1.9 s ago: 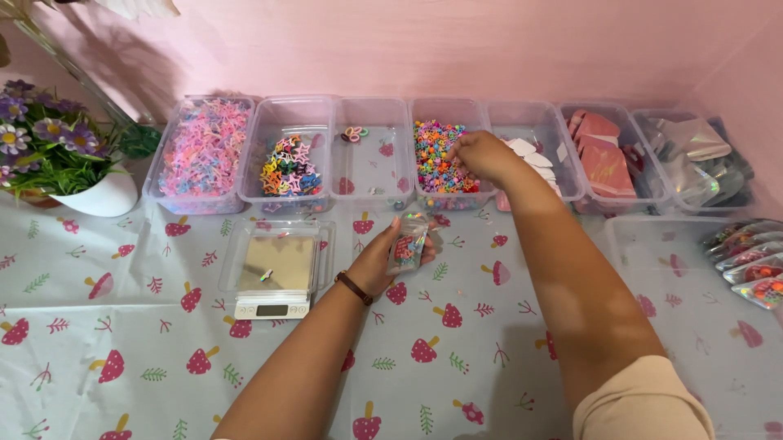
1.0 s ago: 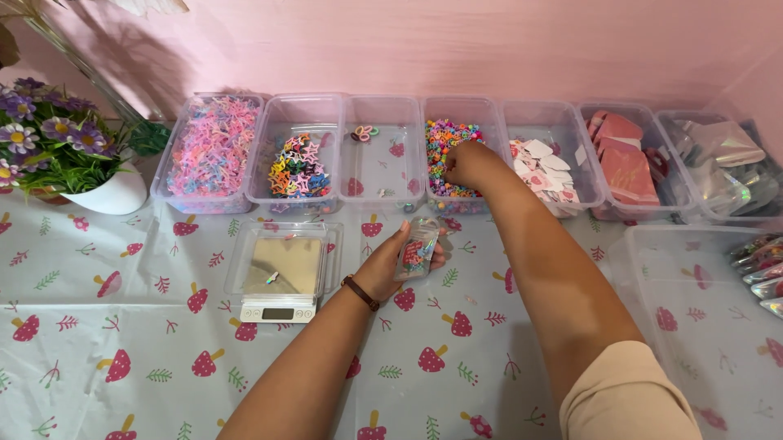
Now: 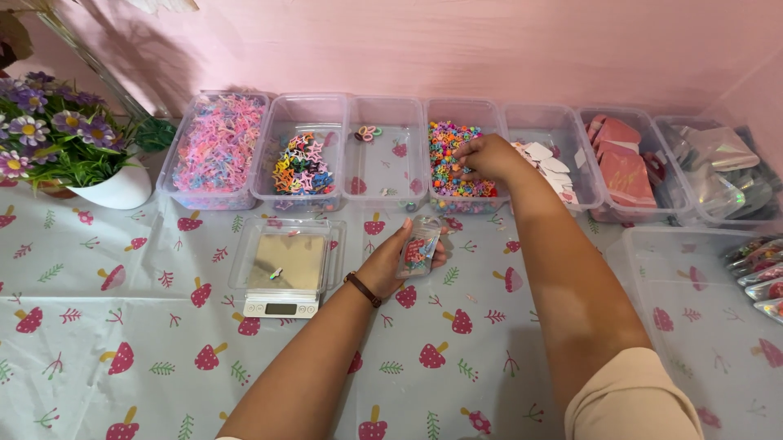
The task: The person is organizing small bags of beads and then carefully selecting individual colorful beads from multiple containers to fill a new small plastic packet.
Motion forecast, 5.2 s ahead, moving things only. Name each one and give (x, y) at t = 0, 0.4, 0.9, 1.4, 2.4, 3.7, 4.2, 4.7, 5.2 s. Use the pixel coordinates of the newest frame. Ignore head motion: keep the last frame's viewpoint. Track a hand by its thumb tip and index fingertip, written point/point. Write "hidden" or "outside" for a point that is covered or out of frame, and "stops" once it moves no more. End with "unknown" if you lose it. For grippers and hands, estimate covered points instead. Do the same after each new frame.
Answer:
left hand: (410, 213)/(446, 245) (410, 213)/(447, 244) (410, 214)/(447, 244) (410, 213)/(448, 244) (409, 212)/(446, 244) (403, 209)/(446, 238) (401, 213)/(446, 227) stops
right hand: (463, 163)/(455, 157) (464, 160)/(453, 163) (439, 180)/(439, 182) (455, 174)/(448, 186) (442, 187)/(444, 200) (464, 158)/(456, 163) (473, 152)/(461, 148) (445, 196)/(438, 197) (426, 224)/(420, 228)

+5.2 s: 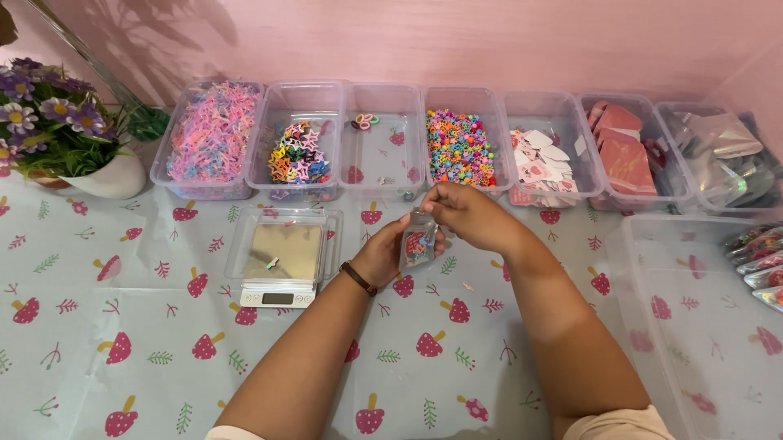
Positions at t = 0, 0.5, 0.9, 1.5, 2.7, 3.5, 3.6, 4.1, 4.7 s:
right hand: (420, 214)/(415, 218) (430, 216)/(425, 224) (435, 216)/(426, 220) (463, 213)/(437, 205) (437, 210)/(430, 212) (436, 152)/(440, 189) (431, 160)/(443, 189) (418, 168)/(435, 189) (417, 171)/(438, 193)

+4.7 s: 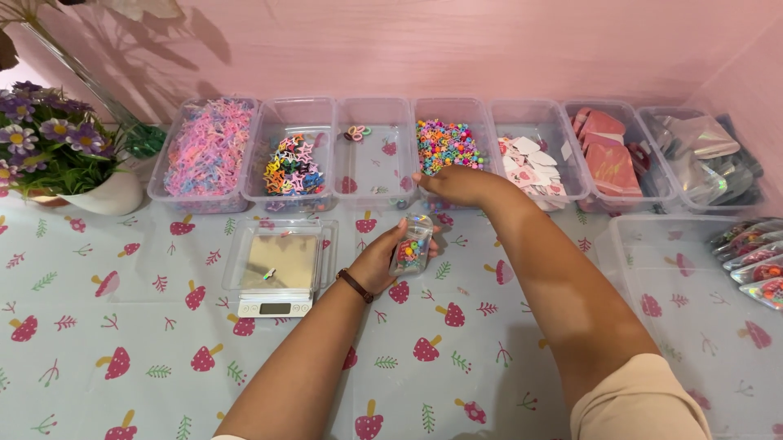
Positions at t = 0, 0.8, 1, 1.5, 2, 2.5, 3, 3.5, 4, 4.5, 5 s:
clear holographic pouch with beads: (412, 246) (412, 244) (413, 244) (412, 245) (412, 243) (414, 246) (415, 249) (410, 248) (416, 245) (433, 254) (456, 252)
left hand: (405, 220)/(436, 231) (404, 217)/(437, 233) (404, 218)/(436, 233) (402, 217)/(433, 230) (403, 218)/(430, 220) (409, 222)/(431, 214) (405, 222)/(433, 225) (399, 222)/(427, 225) (404, 222)/(429, 219) (432, 234)/(428, 229) (455, 262)/(458, 238)
right hand: (409, 180)/(430, 200) (449, 191)/(438, 191) (448, 190)/(439, 188) (411, 212)/(403, 205) (421, 210)/(412, 203) (415, 216)/(414, 222) (429, 246)/(422, 232) (424, 246)/(421, 242) (425, 236)/(423, 229) (437, 235)/(440, 232) (467, 238)/(470, 236)

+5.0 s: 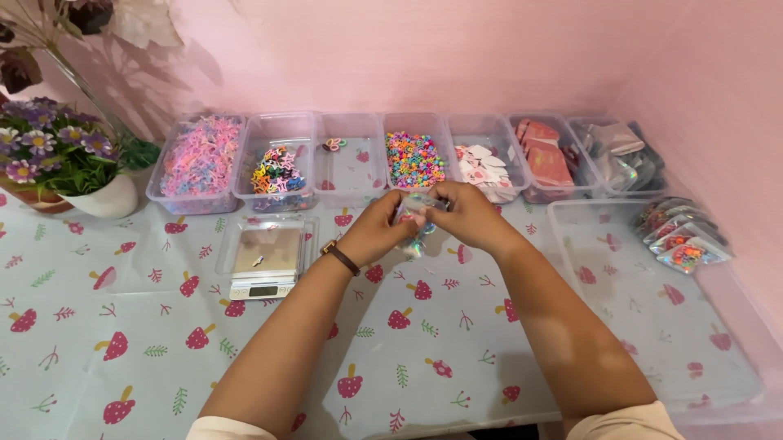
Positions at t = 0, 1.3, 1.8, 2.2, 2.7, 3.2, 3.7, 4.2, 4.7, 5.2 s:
clear holographic pouch with beads: (417, 225) (697, 248) (695, 251) (707, 315) stops
clear holographic pouch: (615, 138) (615, 138) (615, 138) (615, 138) (615, 138) (615, 138) (615, 138) (614, 143) (435, 211) (402, 250)
stack of filled bead packets: (680, 232) (680, 232) (680, 232) (680, 232) (665, 228) (680, 250) stops
left hand: (415, 228)/(417, 211) (402, 229)/(397, 240) (405, 230)/(396, 240) (404, 231)/(397, 239) (402, 229)/(395, 238) (403, 229)/(396, 237) (408, 225)/(399, 237) (408, 229)/(399, 240) (391, 201)/(404, 239) (379, 207)/(420, 238)
right hand: (425, 212)/(427, 211) (722, 261)/(718, 255) (722, 262)/(716, 254) (708, 268)/(731, 248) (695, 225)/(708, 219) (623, 190)/(630, 195) (631, 177)/(637, 177) (647, 151)/(654, 141) (459, 187)/(450, 175) (409, 224)/(401, 208)

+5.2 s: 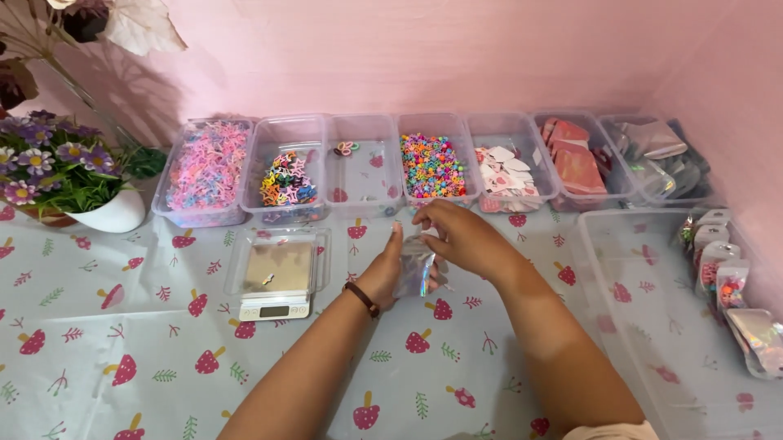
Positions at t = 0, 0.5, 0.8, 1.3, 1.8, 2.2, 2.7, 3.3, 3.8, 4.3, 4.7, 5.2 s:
small pink thank-you card: hidden hidden hidden hidden hidden hidden (505, 146) (410, 228) (412, 259) (411, 265) stops
left hand: (394, 221)/(438, 254) (409, 230)/(435, 249) (420, 249)/(441, 258) (400, 237)/(438, 250) (396, 235)/(433, 252) (395, 232)/(434, 252) (394, 238)/(434, 246) (394, 237)/(432, 247) (399, 238)/(434, 253) (398, 241)/(432, 256) stops
right hand: (427, 243)/(419, 226) (418, 260)/(416, 257) (426, 251)/(424, 254) (483, 187)/(475, 184) (497, 196)/(496, 190) (495, 195)/(497, 191) (514, 155)/(509, 131) (419, 224)/(419, 217) (414, 243)/(422, 247) (410, 240)/(416, 251) (415, 239)/(414, 256) (411, 256)/(411, 256)

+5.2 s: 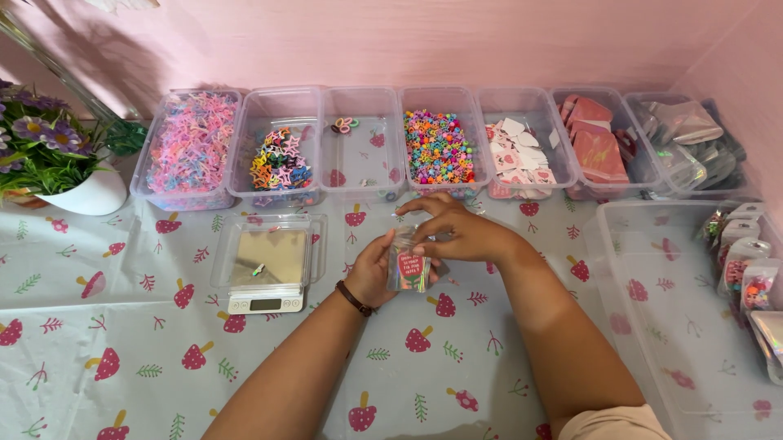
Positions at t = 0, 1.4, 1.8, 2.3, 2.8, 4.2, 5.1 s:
left hand: (394, 232)/(430, 240) (398, 229)/(437, 244) (398, 229)/(435, 247) (398, 229)/(434, 248) (399, 228)/(435, 240) (413, 243)/(436, 254) (412, 241)/(431, 244)
right hand: (414, 254)/(413, 252) (418, 191)/(424, 167) (439, 154)/(426, 148) (429, 146)/(423, 150) (433, 162)/(429, 164) (435, 258)/(430, 275) (418, 241)/(426, 263)

